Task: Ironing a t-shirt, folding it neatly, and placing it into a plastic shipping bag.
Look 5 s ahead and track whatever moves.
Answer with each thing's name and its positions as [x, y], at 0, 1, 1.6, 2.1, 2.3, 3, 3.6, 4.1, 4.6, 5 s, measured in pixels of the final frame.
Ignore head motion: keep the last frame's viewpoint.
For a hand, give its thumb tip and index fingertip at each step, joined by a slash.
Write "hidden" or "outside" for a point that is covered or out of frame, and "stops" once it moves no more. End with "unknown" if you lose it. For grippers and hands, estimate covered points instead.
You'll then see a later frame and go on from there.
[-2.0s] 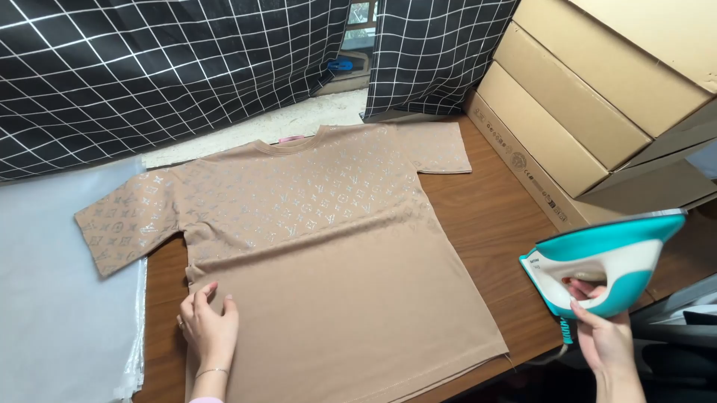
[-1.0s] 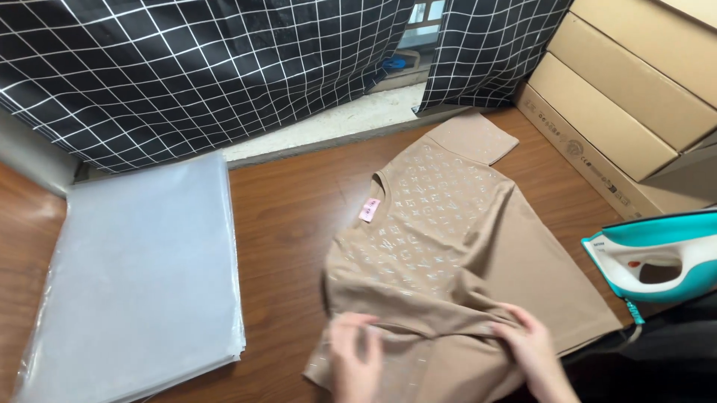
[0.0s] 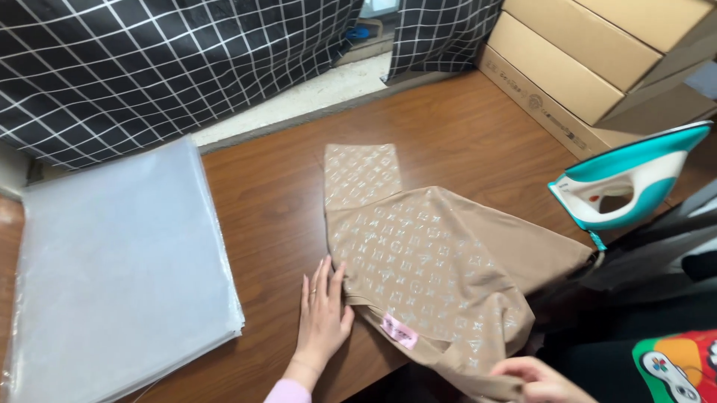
tan patterned t-shirt: [443, 269] outside [402, 374] [383, 252] [375, 225] [355, 225] [353, 236] [355, 224] [351, 232] [351, 240]
left hand: [345, 306]/[343, 264] outside outside [45, 186]/[61, 177] [142, 154]/[134, 167] [181, 208]/[173, 223] [116, 265]/[107, 276] [345, 271]/[322, 245] [301, 361]/[280, 335] [299, 365]/[280, 339]
right hand: [522, 397]/[492, 374] [485, 324]/[453, 319] [537, 270]/[543, 269] [504, 38]/[499, 42] [471, 47]/[465, 49] [426, 125]/[429, 118] [492, 131]/[503, 117] [359, 277]/[351, 261] [489, 265]/[491, 242] [509, 258]/[514, 241]

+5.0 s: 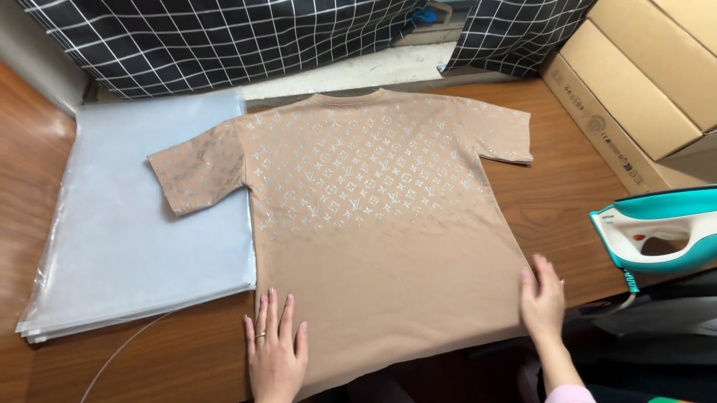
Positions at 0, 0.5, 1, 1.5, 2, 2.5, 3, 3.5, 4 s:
tan patterned t-shirt: [375, 218] [380, 201] stops
teal and white iron: [661, 232] [676, 230] [614, 266] outside outside [43, 64] [56, 103] outside [153, 69]
left hand: [303, 324]/[290, 296] [304, 306]/[307, 287] [244, 245]/[226, 215] [181, 204]/[162, 183] [180, 191]/[168, 164] [183, 181]/[179, 165] [209, 170]/[217, 173] [180, 172]/[186, 185] [258, 164]/[244, 152]
right hand: [530, 271]/[539, 256] [642, 253]/[663, 253] [637, 256]/[633, 279] [277, 188]/[291, 198] [171, 155]/[184, 163] [211, 135]/[228, 141] [301, 227]/[313, 205] [231, 173]/[248, 163] [271, 152]/[269, 130]

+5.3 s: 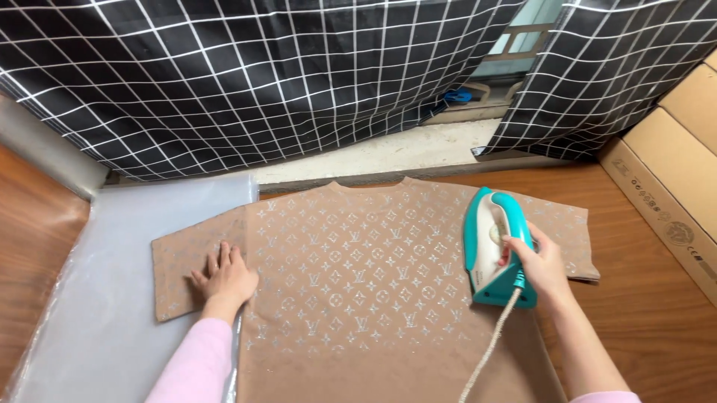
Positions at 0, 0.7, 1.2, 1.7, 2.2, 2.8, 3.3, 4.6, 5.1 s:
teal and white iron: [496, 246] [482, 242] [345, 254] [275, 277] [256, 279] outside [366, 385] [531, 366] [396, 373]
left hand: [251, 262]/[236, 246] [519, 230]/[515, 234] [362, 237]/[359, 241] [271, 261]/[277, 266] [259, 329]/[254, 298] [259, 326]/[265, 300] [260, 334]/[269, 299] [587, 400]/[577, 392] [432, 396]/[425, 385]
right hand: [500, 240]/[502, 230] [524, 257]/[518, 257] [524, 254]/[516, 251] [507, 259]/[512, 251] [251, 255]/[259, 251] outside/[255, 375] [377, 365]/[380, 349] outside outside

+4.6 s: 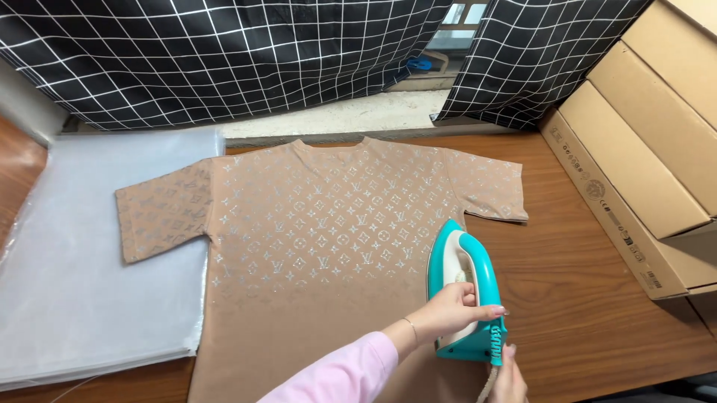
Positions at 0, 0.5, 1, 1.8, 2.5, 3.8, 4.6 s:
teal and white iron: [465, 291] [351, 299] [233, 316] [214, 393] outside [512, 399] outside
left hand: [505, 311]/[499, 308] [380, 314]/[375, 308] [244, 327]/[251, 308] outside outside/[201, 402] outside outside
right hand: [516, 345]/[498, 343] [520, 343]/[504, 335] [504, 330]/[502, 327] [205, 393]/[241, 332] outside/[336, 372] [581, 391]/[529, 372] [529, 373]/[510, 378]

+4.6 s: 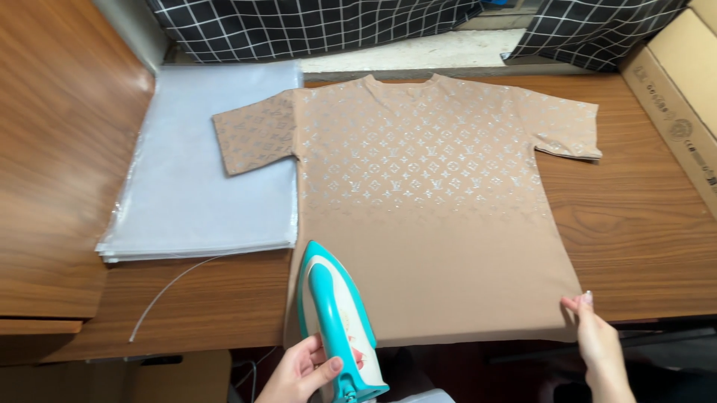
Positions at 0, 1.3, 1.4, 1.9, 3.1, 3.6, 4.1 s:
teal and white iron: [333, 325] [559, 116] [561, 117] [640, 116] [568, 116] [643, 166] [664, 214]
left hand: [342, 361]/[350, 340] [455, 155]/[442, 135] [451, 153]/[440, 131] [449, 151]/[438, 133] [606, 125]/[595, 124] [672, 221]/[659, 195] [515, 256]/[519, 236]
right hand: [586, 293]/[563, 302] [565, 97]/[568, 113] [573, 94]/[575, 111] [639, 97]/[640, 114] [603, 105]/[584, 126] [659, 211]/[649, 206] [672, 254]/[674, 247]

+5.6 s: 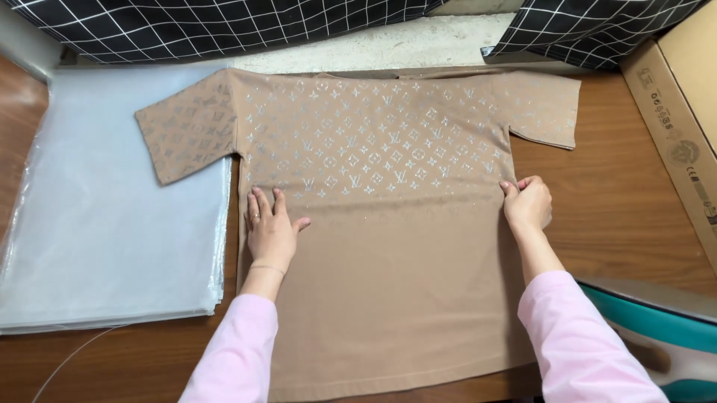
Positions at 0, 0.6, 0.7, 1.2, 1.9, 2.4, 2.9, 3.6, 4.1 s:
teal and white iron: [650, 336] [650, 336] [650, 336] [531, 357] outside [529, 369] [549, 362] [429, 376] outside
left hand: [308, 219]/[276, 190] [264, 352]/[254, 322] [250, 366]/[244, 335] [236, 381]/[228, 348] [239, 377]/[237, 344] [238, 376]/[237, 341] [511, 402]/[517, 371] outside outside
right hand: [505, 184]/[518, 189] [575, 361]/[613, 384] [600, 352]/[647, 366] [540, 352]/[545, 356] [287, 400]/[298, 385] [535, 354]/[548, 372] [571, 345]/[565, 356] [556, 334]/[549, 324] [539, 330]/[543, 323]

